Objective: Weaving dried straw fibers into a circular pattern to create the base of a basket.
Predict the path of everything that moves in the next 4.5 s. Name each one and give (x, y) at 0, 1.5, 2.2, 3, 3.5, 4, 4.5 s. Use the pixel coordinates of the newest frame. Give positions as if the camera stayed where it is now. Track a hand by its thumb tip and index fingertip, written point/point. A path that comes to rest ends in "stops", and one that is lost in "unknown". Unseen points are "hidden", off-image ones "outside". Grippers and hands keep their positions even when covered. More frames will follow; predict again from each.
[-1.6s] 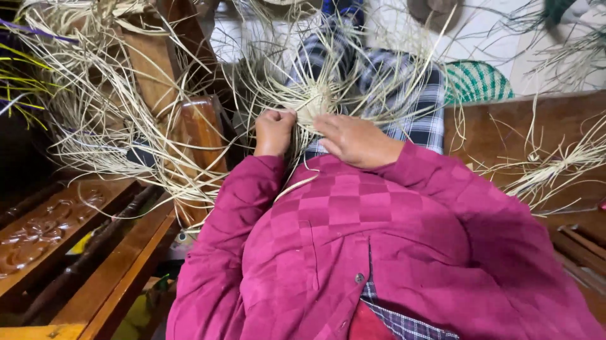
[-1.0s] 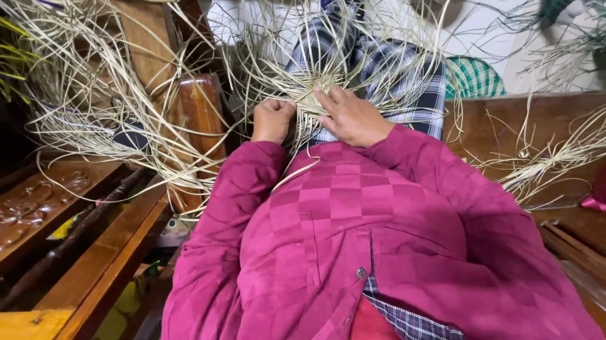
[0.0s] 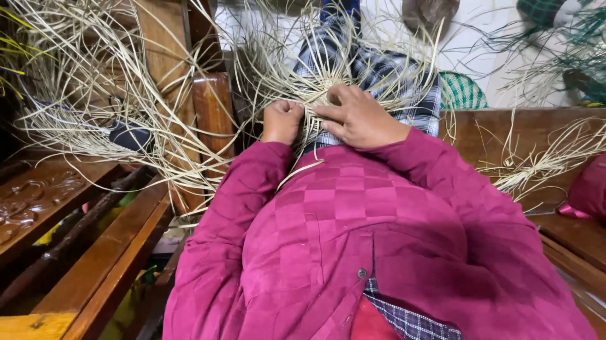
left hand: (303, 106)/(303, 112) (309, 98)/(311, 101) (306, 100)/(304, 103) (308, 99)/(305, 102) (306, 100)/(306, 101) (300, 101)/(304, 104) (299, 100)/(301, 104)
right hand: (325, 123)/(316, 110) (309, 111)/(312, 106) (314, 129)/(316, 126) (319, 120)/(315, 117) (319, 125)/(311, 116) (311, 133)/(305, 107) (314, 124)/(306, 100)

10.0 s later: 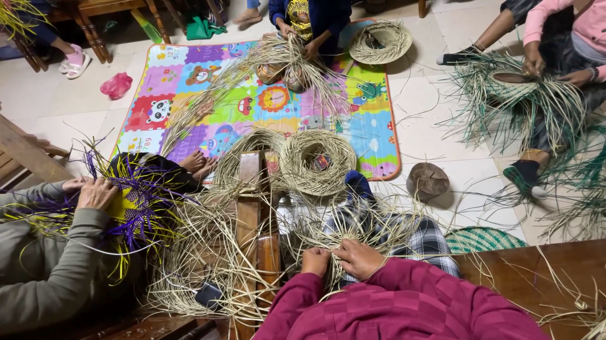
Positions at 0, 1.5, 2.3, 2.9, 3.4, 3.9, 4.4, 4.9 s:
right hand: (338, 263)/(330, 248) (340, 265)/(332, 253) (338, 264)/(331, 253) (338, 264)/(329, 252) (340, 260)/(334, 247) (338, 257)/(337, 252) (338, 256)/(339, 254) (344, 242)/(341, 243)

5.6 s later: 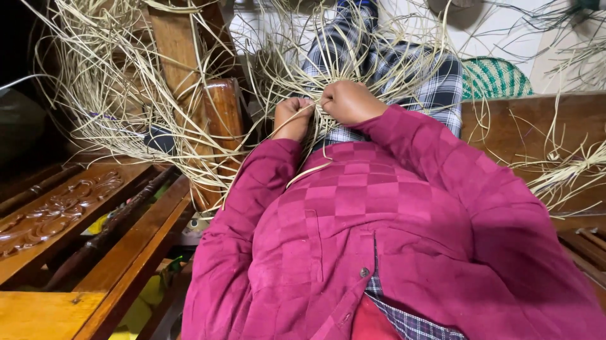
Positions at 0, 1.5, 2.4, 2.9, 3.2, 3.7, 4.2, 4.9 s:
circular woven straw basket base: (328, 96) (317, 88) (320, 81) stops
left hand: (314, 105)/(314, 107) (315, 96)/(315, 100) (315, 94)/(314, 96) (315, 94)/(314, 96) (312, 90)/(313, 95) (310, 91)/(310, 95) stops
right hand: (324, 103)/(324, 108) (315, 104)/(317, 103) (316, 102)/(322, 101) (317, 103)/(323, 102) (319, 109)/(318, 105) (320, 112)/(310, 105) (325, 105)/(313, 90) (326, 107)/(315, 92)

